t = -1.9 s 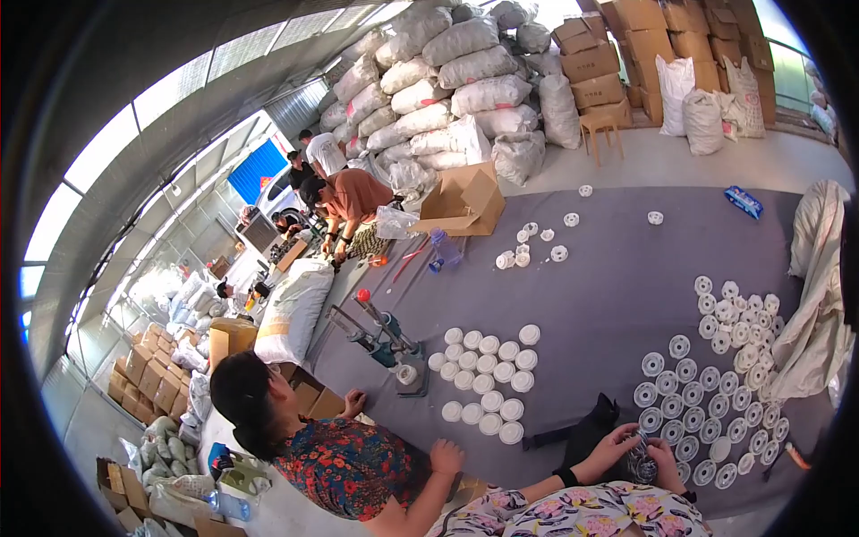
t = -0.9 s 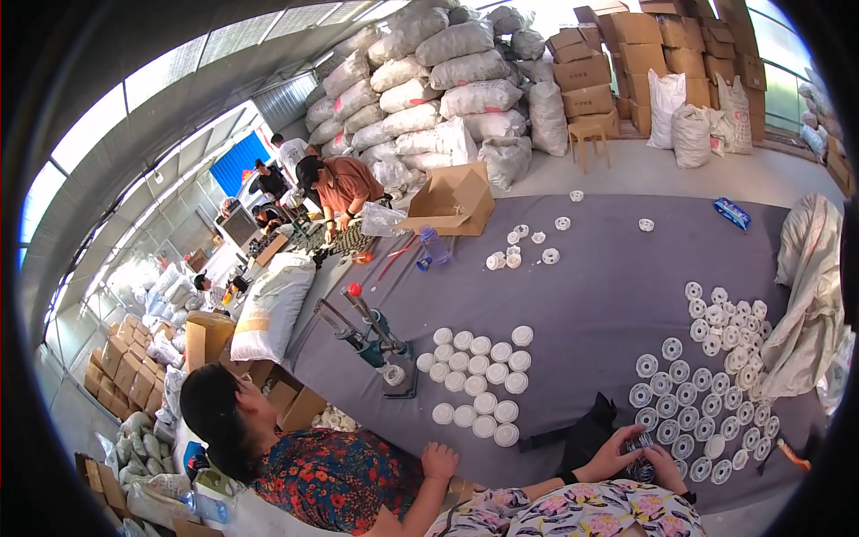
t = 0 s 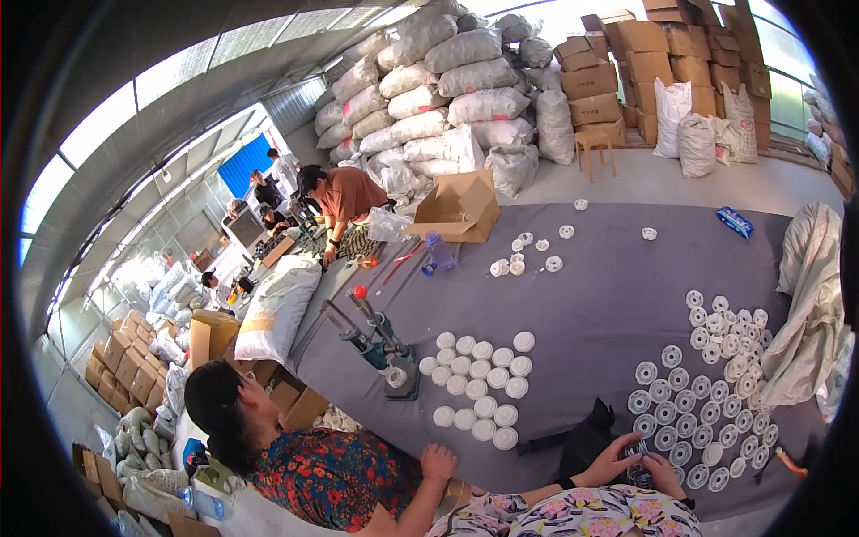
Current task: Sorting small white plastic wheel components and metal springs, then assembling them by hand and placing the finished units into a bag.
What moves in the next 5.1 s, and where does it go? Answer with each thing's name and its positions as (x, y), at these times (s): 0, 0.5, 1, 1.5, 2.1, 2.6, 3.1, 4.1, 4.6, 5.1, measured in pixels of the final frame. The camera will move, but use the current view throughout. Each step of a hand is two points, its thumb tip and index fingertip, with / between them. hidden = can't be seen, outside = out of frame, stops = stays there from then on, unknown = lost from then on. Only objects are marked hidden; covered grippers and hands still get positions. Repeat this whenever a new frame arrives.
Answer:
left hand: (636, 456)/(640, 433) (622, 436)/(625, 426) (639, 464)/(643, 455) (633, 453)/(635, 438) (634, 454)/(634, 434) (639, 464)/(643, 449) (631, 449)/(633, 436) (619, 466)/(623, 453) (626, 468)/(632, 444) (628, 455)/(630, 440)
right hand: (645, 459)/(639, 457) (655, 455)/(652, 448) (671, 446)/(654, 448) (644, 457)/(636, 457) (641, 462)/(643, 453) (652, 456)/(647, 453) (649, 461)/(645, 457) (631, 467)/(632, 464) (640, 462)/(635, 460) (638, 453)/(632, 457)

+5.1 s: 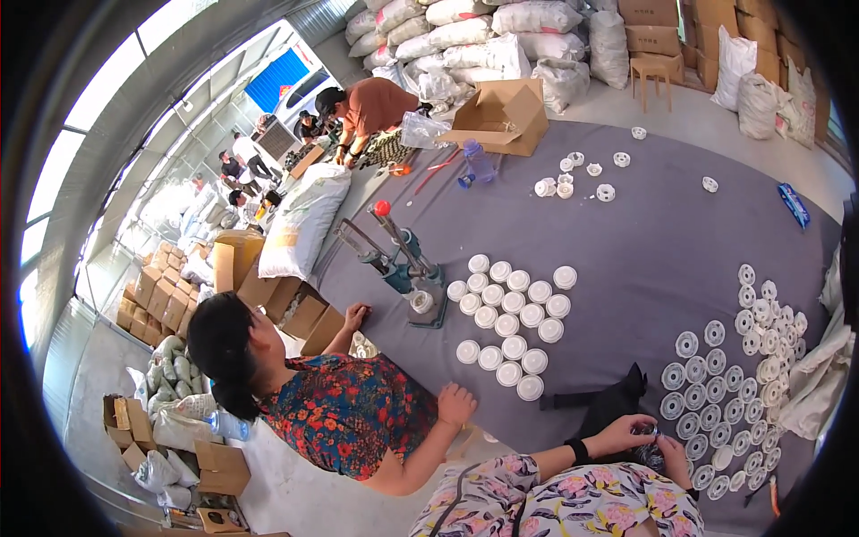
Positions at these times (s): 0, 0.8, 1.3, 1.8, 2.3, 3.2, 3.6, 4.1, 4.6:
bunch of metal springs: (650, 446) (666, 412) (656, 361) (653, 347) stops
small cluster of metal springs: hidden hidden (630, 421) (628, 409) (647, 444) (654, 442) (682, 453) (720, 418) (724, 432)
left hand: (651, 440)/(656, 422) (646, 423)/(653, 423) (632, 413)/(633, 415) (636, 409)/(634, 404) (654, 432)/(655, 418) (645, 441)/(651, 418) (654, 375)/(659, 343) (646, 358)/(655, 332) (731, 353)/(746, 321)
right hand: (660, 439)/(652, 440) (669, 414)/(680, 399) (659, 351)/(668, 335) (649, 358)/(650, 353) (659, 427)/(645, 431) (667, 436)/(657, 434) (695, 440)/(687, 438) (725, 412)/(722, 410) (730, 430)/(728, 426)

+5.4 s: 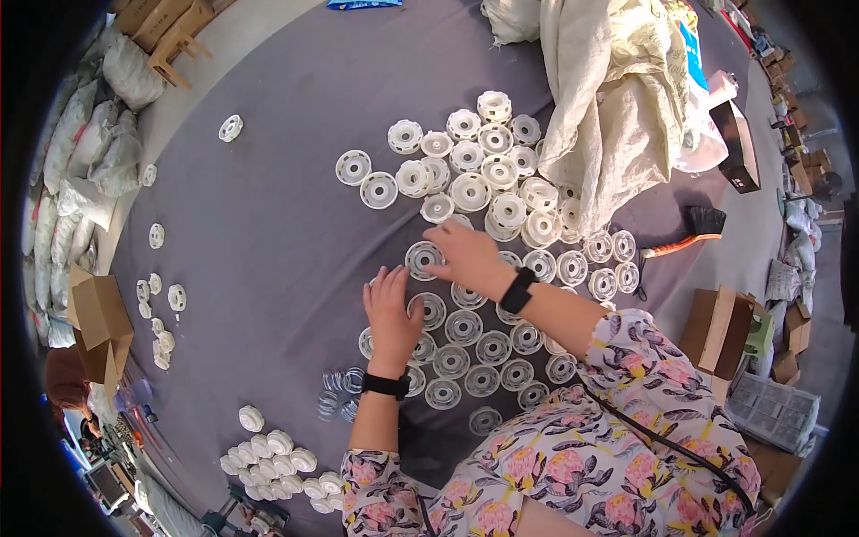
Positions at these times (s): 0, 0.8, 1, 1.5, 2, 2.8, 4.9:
bunch of metal springs: (342, 391) (342, 391) (342, 391) (342, 391) (346, 386) (339, 409) (336, 376)
small cluster of metal springs: (436, 248) (500, 242) (494, 270) (522, 277) (525, 327) (511, 381) hidden
left hand: (416, 300)/(404, 270) (441, 308)/(433, 287) (491, 295)/(482, 268) (467, 261)/(456, 233) (340, 374)/(329, 363) (366, 390)/(353, 374) (343, 381)/(317, 366)
right hand: (435, 269)/(433, 239) (487, 228)/(486, 230) (497, 234)/(480, 247) (534, 254)/(515, 256) (525, 307)/(511, 312) (508, 370)/(496, 361) (382, 249)/(374, 212)

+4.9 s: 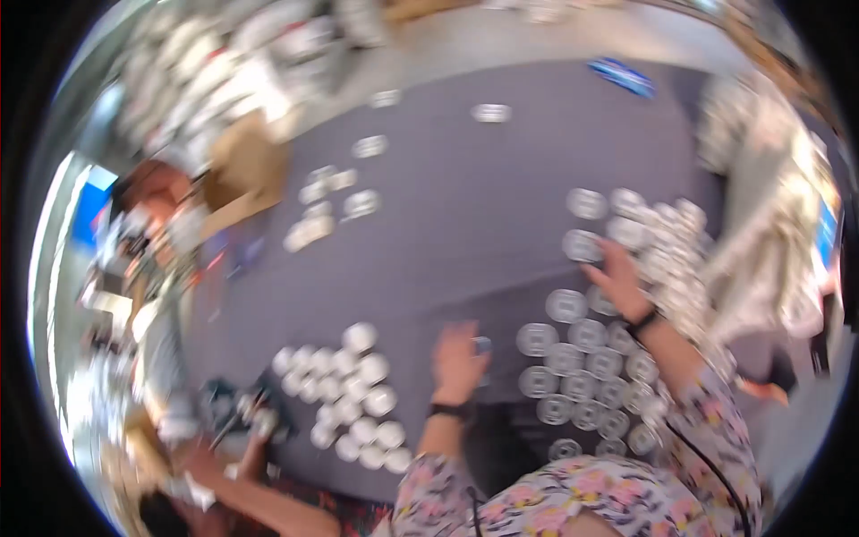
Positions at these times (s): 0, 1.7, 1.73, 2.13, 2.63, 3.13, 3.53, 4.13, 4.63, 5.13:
bunch of metal springs: (478, 349) (480, 382) stops
white plastic wheel: hidden hidden hidden hidden hidden (631, 204) (631, 204) (625, 194) (624, 188) (513, 294)
left hand: (482, 356)/(470, 331) (548, 409)/(556, 406) (548, 410)/(556, 404) (569, 422)/(559, 400) (549, 401)/(544, 384) (494, 401)/(495, 389) (483, 399)/(481, 390) (483, 398)/(479, 386) (483, 399)/(479, 387) (499, 402)/(491, 387)
right hand: (587, 273)/(596, 244) (585, 399)/(583, 396) (584, 396)/(583, 393) (571, 398)/(566, 386) (552, 424)/(540, 417) (605, 333)/(608, 313) (606, 223)/(616, 204) (611, 197)/(616, 182) (616, 201)/(631, 183) (520, 274)/(513, 284)

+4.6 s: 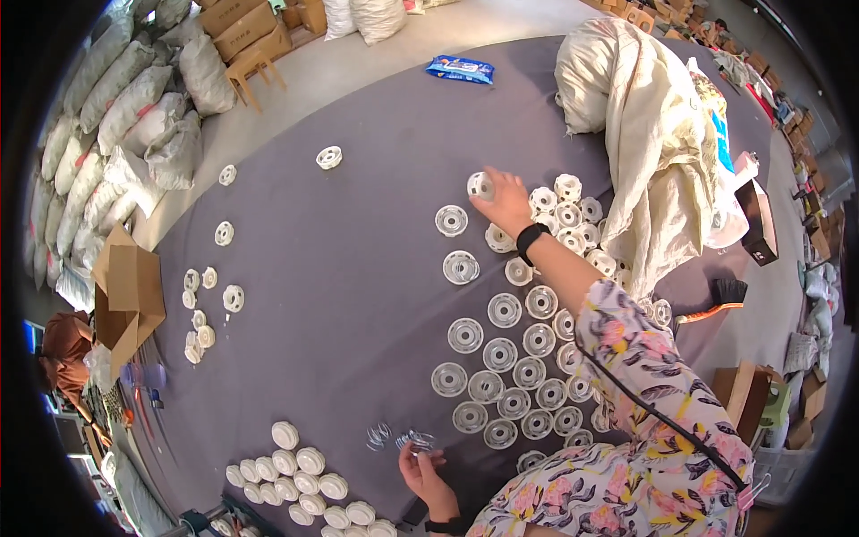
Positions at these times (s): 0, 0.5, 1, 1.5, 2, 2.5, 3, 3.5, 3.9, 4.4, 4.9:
white plastic wheel: (481, 187) (404, 338) (416, 350) stops
white plastic wheel: hidden (499, 234) (499, 234) (499, 234) (499, 234) (499, 234) (499, 234) (499, 234) (499, 234) (499, 234) (496, 208)
left hand: (418, 453)/(410, 443) (435, 452)/(420, 440) (458, 446)/(437, 428) (474, 457)/(464, 435) (491, 454)/(476, 443) (486, 461)/(467, 446) (507, 466)/(485, 447) (466, 467)/(445, 453) (449, 460)/(444, 448) (381, 449)/(383, 441) (397, 422)/(375, 409)
right hand: (476, 204)/(487, 179) (402, 317)/(400, 328) (461, 423)/(451, 414) (485, 446)/(475, 436) (495, 413)/(492, 431) (497, 444)/(498, 444) (496, 426)/(491, 437) (489, 409)/(485, 377) (433, 357)/(428, 329) (483, 266)/(480, 240) (499, 215)/(495, 192)

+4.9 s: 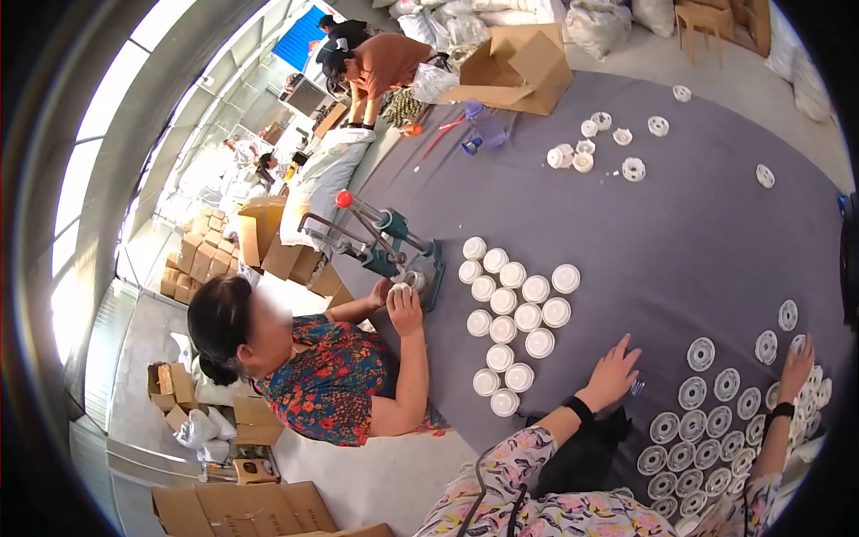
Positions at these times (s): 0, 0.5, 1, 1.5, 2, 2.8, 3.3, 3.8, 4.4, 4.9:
bunch of metal springs: (635, 388) (635, 388) (635, 388) (635, 388) (635, 388) (637, 386) (676, 386) (712, 407) hidden hidden
tangled metal coil springs: (631, 358) (636, 356) (641, 354) (646, 389) (614, 405) (608, 372) (652, 325) (653, 310) hidden hidden
white plastic wheel: (799, 345) (693, 335) (673, 329) (673, 329) (673, 329) (673, 329) (666, 329) (659, 319) stops
left hand: (631, 373)/(636, 348) (638, 364)/(639, 337) (643, 355)/(640, 336) (645, 374)/(650, 369) (607, 381)/(619, 378) (605, 358)/(616, 353) (656, 323)/(660, 317) (665, 318)/(661, 303) (643, 336)/(640, 324) (655, 340)/(657, 324)
right hand: (793, 351)/(806, 335) (711, 311)/(692, 327) (698, 329)/(706, 322) (659, 368)/(646, 369) (662, 375)/(670, 367) (645, 372)/(658, 353) (686, 381)/(679, 378) (722, 401)/(719, 393) (791, 369)/(795, 368) (787, 379)/(789, 374)

